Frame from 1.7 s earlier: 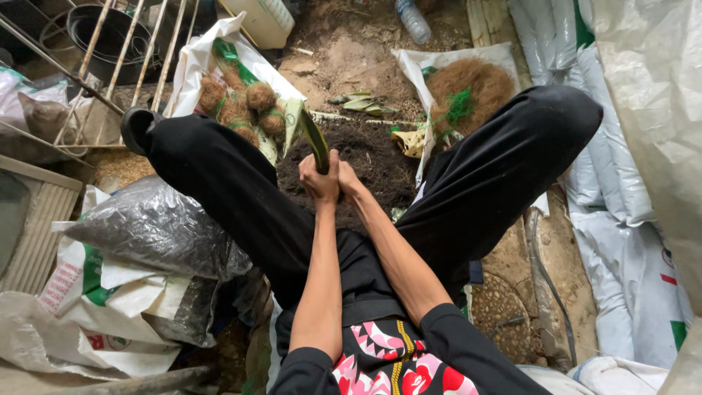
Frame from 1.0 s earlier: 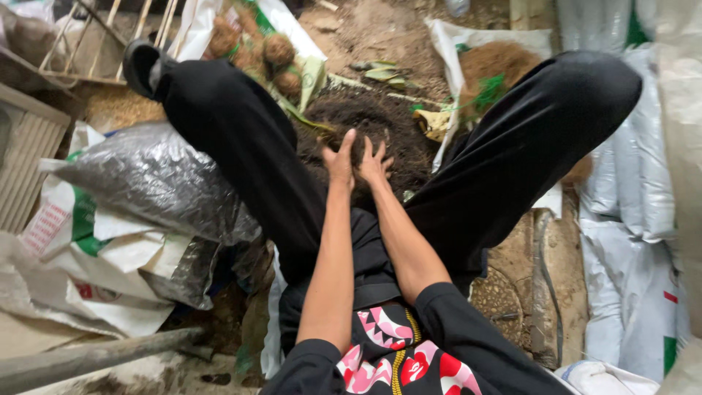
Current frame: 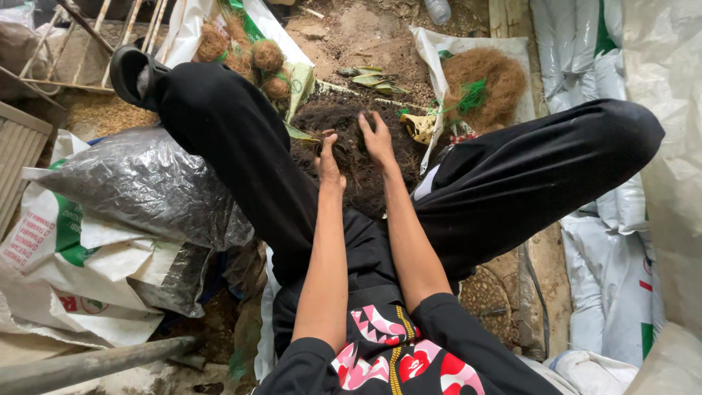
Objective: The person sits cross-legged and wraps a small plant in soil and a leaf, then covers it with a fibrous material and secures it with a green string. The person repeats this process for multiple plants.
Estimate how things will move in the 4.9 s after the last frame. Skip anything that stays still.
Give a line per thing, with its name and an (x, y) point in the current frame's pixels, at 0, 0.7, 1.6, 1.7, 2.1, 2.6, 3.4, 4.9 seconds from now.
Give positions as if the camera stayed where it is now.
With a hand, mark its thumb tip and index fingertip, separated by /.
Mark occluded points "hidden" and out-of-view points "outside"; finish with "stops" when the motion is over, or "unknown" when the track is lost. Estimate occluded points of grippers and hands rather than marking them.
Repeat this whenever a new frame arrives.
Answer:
snake plant cutting with soil ball: (328, 144) (338, 150) (326, 155) (326, 156) (329, 156) (325, 158) (318, 153) (369, 151)
left hand: (333, 135)/(332, 131) (324, 134)/(335, 128) (313, 138)/(320, 138) (313, 138)/(322, 139) (322, 138)/(330, 141) (316, 142)/(322, 144) (318, 147)/(321, 139) (386, 140)/(371, 143)
right hand: (357, 123)/(359, 117) (348, 139)/(336, 121) (344, 156)/(348, 139) (338, 184)/(340, 157) (337, 190)/(339, 185) (339, 165)/(338, 149) (335, 147)/(333, 127) (381, 129)/(348, 117)

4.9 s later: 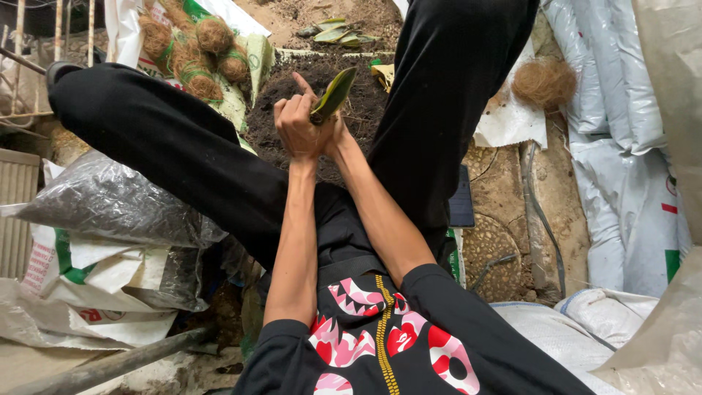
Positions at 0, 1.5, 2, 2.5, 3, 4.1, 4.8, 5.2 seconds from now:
snake plant cutting with soil ball: (321, 112) (259, 51) (269, 55) (278, 79) (297, 83) (284, 109) (290, 127) (287, 94)
left hand: (332, 97)/(316, 104) (271, 38)/(269, 52) (265, 44)/(269, 48) (293, 74)/(287, 71) (307, 74)/(300, 74) (299, 104)/(288, 99) (261, 87)/(279, 87) (281, 91)/(287, 87)
right hand: (331, 81)/(295, 74) (284, 135)/(295, 114) (308, 173)/(303, 154) (333, 94)/(335, 100) (321, 80)/(318, 76) (341, 107)/(340, 105) (330, 164)/(333, 162) (312, 69)/(306, 68)

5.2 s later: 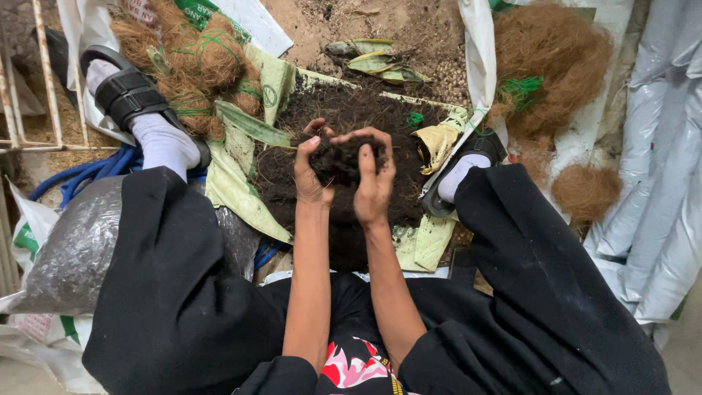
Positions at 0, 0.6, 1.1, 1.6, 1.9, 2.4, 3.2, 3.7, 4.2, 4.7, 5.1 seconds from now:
snake plant cutting with soil ball: (326, 157) (339, 166) (349, 163) (365, 186) (367, 174) (366, 163) (320, 148) (324, 149) (332, 153) stops
left hand: (315, 140)/(321, 123) (367, 163)/(363, 158) (374, 155)/(360, 146) (398, 170)/(371, 159) (392, 165)/(366, 146) (389, 165)/(361, 131) (307, 137)/(325, 130) (334, 145)/(328, 134) (317, 140)/(337, 135) (346, 151)/(354, 147) (341, 149)/(340, 144)
right hand: (367, 149)/(358, 138) (386, 146)/(371, 121) (399, 142)/(352, 121) (387, 139)/(361, 156) (393, 140)/(353, 152) (383, 141)/(355, 142) (332, 170)/(354, 140) (352, 164)/(360, 157) (356, 157)/(355, 134) (358, 140)/(352, 123) (365, 133)/(351, 119)

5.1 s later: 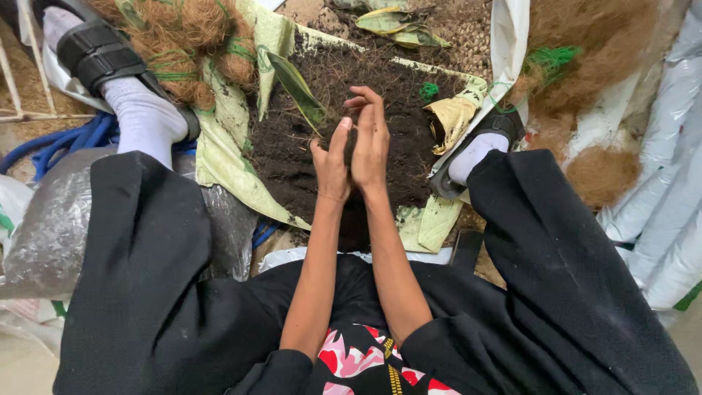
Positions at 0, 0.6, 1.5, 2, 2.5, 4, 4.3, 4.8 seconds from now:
snake plant cutting with soil ball: (335, 133) (329, 132) (325, 138) (331, 133) (335, 133) (346, 142) (342, 128) (361, 146)
left hand: (343, 123)/(341, 117) (337, 126)/(334, 119) (331, 120)/(338, 114) (315, 118)/(341, 108) (345, 135)/(344, 104) (359, 130)/(356, 135) (372, 122)/(353, 111) (388, 131)/(373, 133)
right hand: (372, 108)/(356, 91) (385, 110)/(380, 87) (390, 121)/(380, 121) (383, 125)/(386, 108) (335, 180)/(342, 175) (391, 126)/(370, 111) (382, 117)/(343, 105) (378, 115)/(341, 124)

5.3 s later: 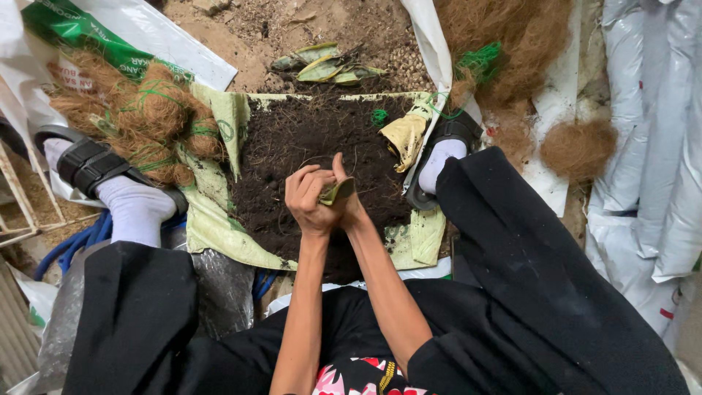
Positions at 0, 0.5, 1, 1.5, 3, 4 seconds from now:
snake plant cutting with soil ball: (328, 193) (323, 160) (297, 169) (303, 167) (291, 135) (291, 135)
loose clump of brown coconut fiber: (577, 149) (577, 149) (577, 149) (577, 149) (318, 175) (303, 177)
left hand: (350, 177)/(333, 178) (338, 174)/(306, 150) (316, 177)/(283, 160) (321, 177)/(285, 162) (282, 169)/(266, 134) (287, 168)/(281, 161)
right hand: (345, 157)/(328, 186) (354, 152)/(320, 150) (318, 164)/(315, 155) (468, 55)/(465, 47) (341, 165)/(335, 140) (325, 155)/(321, 145)

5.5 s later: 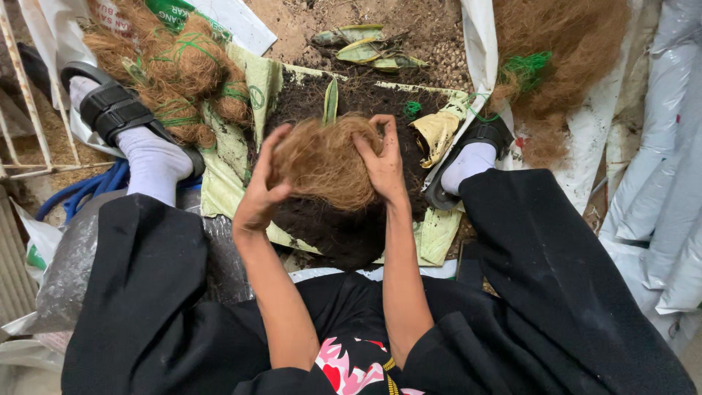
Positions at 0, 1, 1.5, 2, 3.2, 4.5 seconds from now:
snake plant cutting with soil ball: (331, 108) (331, 108) (331, 108) (331, 108) (326, 148) (338, 128)
loose clump of brown coconut fiber: (327, 162) (316, 153) (308, 161) (276, 183) (238, 170) (260, 163)
left hand: (294, 187)/(288, 127) (307, 161)/(289, 130) (285, 165)/(287, 137) (259, 173)/(261, 145) (196, 181)/(211, 140) (220, 171)/(245, 135)
right hand: (354, 136)/(360, 129) (343, 136)/(344, 126) (339, 133)/(341, 123) (333, 136)/(325, 121) (322, 162)/(351, 133) (331, 138)/(348, 111)

